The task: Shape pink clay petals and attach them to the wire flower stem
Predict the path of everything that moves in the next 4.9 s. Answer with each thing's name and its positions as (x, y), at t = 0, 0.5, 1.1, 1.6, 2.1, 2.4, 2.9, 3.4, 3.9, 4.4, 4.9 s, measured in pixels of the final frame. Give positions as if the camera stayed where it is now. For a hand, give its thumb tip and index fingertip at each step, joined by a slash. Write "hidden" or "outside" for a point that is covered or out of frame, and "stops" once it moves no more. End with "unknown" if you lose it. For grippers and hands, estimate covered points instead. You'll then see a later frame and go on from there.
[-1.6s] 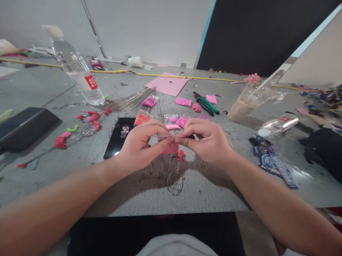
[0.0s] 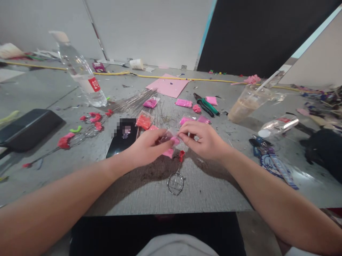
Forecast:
clear bag of light pink clay: (170, 145) (169, 133) (171, 138) (173, 127) (174, 127) (173, 127) (172, 129) (174, 130) stops
left hand: (176, 141)/(168, 149) (178, 140)/(171, 144) (174, 136)/(165, 147) (166, 128)/(161, 120) (171, 129)/(169, 123) (169, 129)/(169, 125) (168, 128)/(168, 129) (168, 128)/(167, 134) (170, 130)/(169, 134) (169, 130)/(168, 136) (169, 131)/(164, 130)
right hand: (180, 136)/(179, 142) (171, 141)/(181, 144) (175, 137)/(180, 143) (187, 128)/(184, 130) (186, 129)/(186, 134) (186, 130)/(182, 134) (179, 134)/(177, 131) (174, 137)/(179, 133) (172, 139)/(182, 139) (177, 135)/(174, 133) (177, 137)/(170, 128)

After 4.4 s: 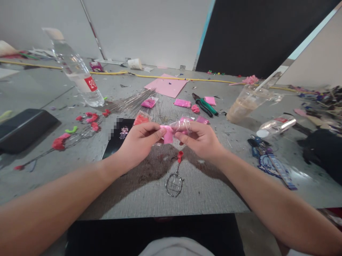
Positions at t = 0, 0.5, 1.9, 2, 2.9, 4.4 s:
left hand: (167, 130)/(166, 137) (167, 131)/(162, 130) (165, 127)/(164, 125) (165, 127)/(164, 126) (166, 131)/(164, 129) (169, 133)/(164, 134)
right hand: (176, 135)/(172, 133) (175, 137)/(168, 129) (185, 131)/(183, 132) (185, 130)/(184, 128) (176, 135)/(174, 139) (172, 143)/(170, 143)

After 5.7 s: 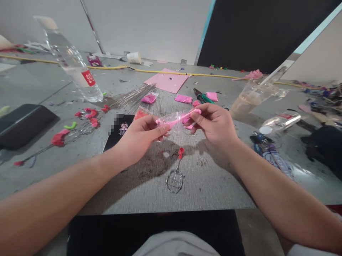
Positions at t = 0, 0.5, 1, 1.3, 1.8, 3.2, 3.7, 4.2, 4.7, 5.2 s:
clear bag of light pink clay: (169, 123) (169, 127) (168, 128) (170, 128) (169, 127) (173, 136) (175, 134) (179, 134) (176, 129) (173, 141)
piece of light pink clay: (190, 114) (201, 110) (196, 137) (197, 129) (199, 127) (192, 151) stops
left hand: (171, 127)/(166, 130) (168, 130)/(167, 126) (170, 132)/(167, 133) (172, 138)/(171, 133) (171, 130)/(168, 129) (174, 133)/(174, 130) (173, 129)/(173, 136) (173, 131)/(172, 136) (176, 136)/(172, 132) (174, 129)/(172, 139)
right hand: (190, 112)/(192, 115) (206, 103)/(210, 99) (196, 137)/(181, 131) (190, 116)/(192, 131) (181, 127)/(187, 131) (181, 139)/(179, 137) (184, 131)/(188, 132) (185, 130)/(193, 124) (181, 130)/(179, 125) (178, 138)/(174, 136)

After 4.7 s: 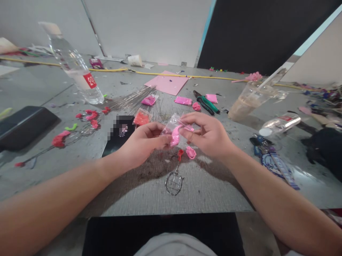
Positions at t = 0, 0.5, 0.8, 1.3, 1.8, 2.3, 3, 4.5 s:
clear bag of light pink clay: (175, 131) (172, 143) (170, 145) (170, 144) (169, 145) (176, 129) (175, 133) (173, 129)
left hand: (176, 138)/(171, 134) (173, 131)/(171, 141) (173, 134)/(172, 143) (175, 135)/(176, 147) (175, 136)/(174, 149) (174, 138)/(173, 137) (177, 142)/(175, 143) (173, 138)/(170, 130)
right hand: (180, 132)/(178, 127) (177, 140)/(173, 138) (175, 144)/(176, 145) (173, 146)/(169, 148) (169, 151)/(170, 153) (177, 144)/(169, 133) (176, 149)/(169, 142) (186, 132)/(188, 127)

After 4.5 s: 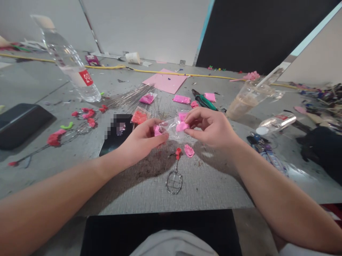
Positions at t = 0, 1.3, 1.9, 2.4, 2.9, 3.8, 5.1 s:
clear bag of light pink clay: (171, 128) (165, 135) (178, 142) (179, 140) (181, 132) (171, 146) (167, 147)
left hand: (171, 137)/(168, 128) (175, 140)/(174, 134) (127, 128)/(133, 115) (127, 125)/(127, 115) (121, 126)/(123, 116) (168, 129)/(175, 133) (180, 148)/(175, 150)
right hand: (185, 131)/(187, 126) (172, 137)/(174, 131) (180, 129)/(182, 128) (179, 129)/(181, 124) (185, 123)/(190, 116) (177, 136)/(183, 127) (174, 140)/(177, 142)

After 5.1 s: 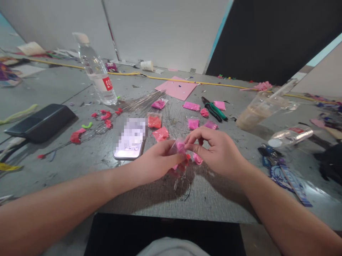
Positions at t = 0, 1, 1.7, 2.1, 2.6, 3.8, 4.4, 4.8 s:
clear bag of light pink clay: (178, 152) (183, 153) (180, 156) (180, 164) (182, 165) (178, 161) (177, 156) (178, 130)
left hand: (191, 155)/(186, 156) (192, 147)/(183, 155) (184, 145)/(179, 148) (186, 149)/(181, 155) (186, 147)/(181, 150) (182, 143)/(176, 148) (180, 141)/(174, 148) (168, 117)/(168, 117)
right hand: (186, 146)/(188, 148) (185, 145)/(190, 136) (189, 150)/(191, 146) (185, 151)/(188, 148) (187, 149)/(191, 146) (185, 148)/(194, 147) (184, 146)/(194, 146) (188, 127)/(198, 131)

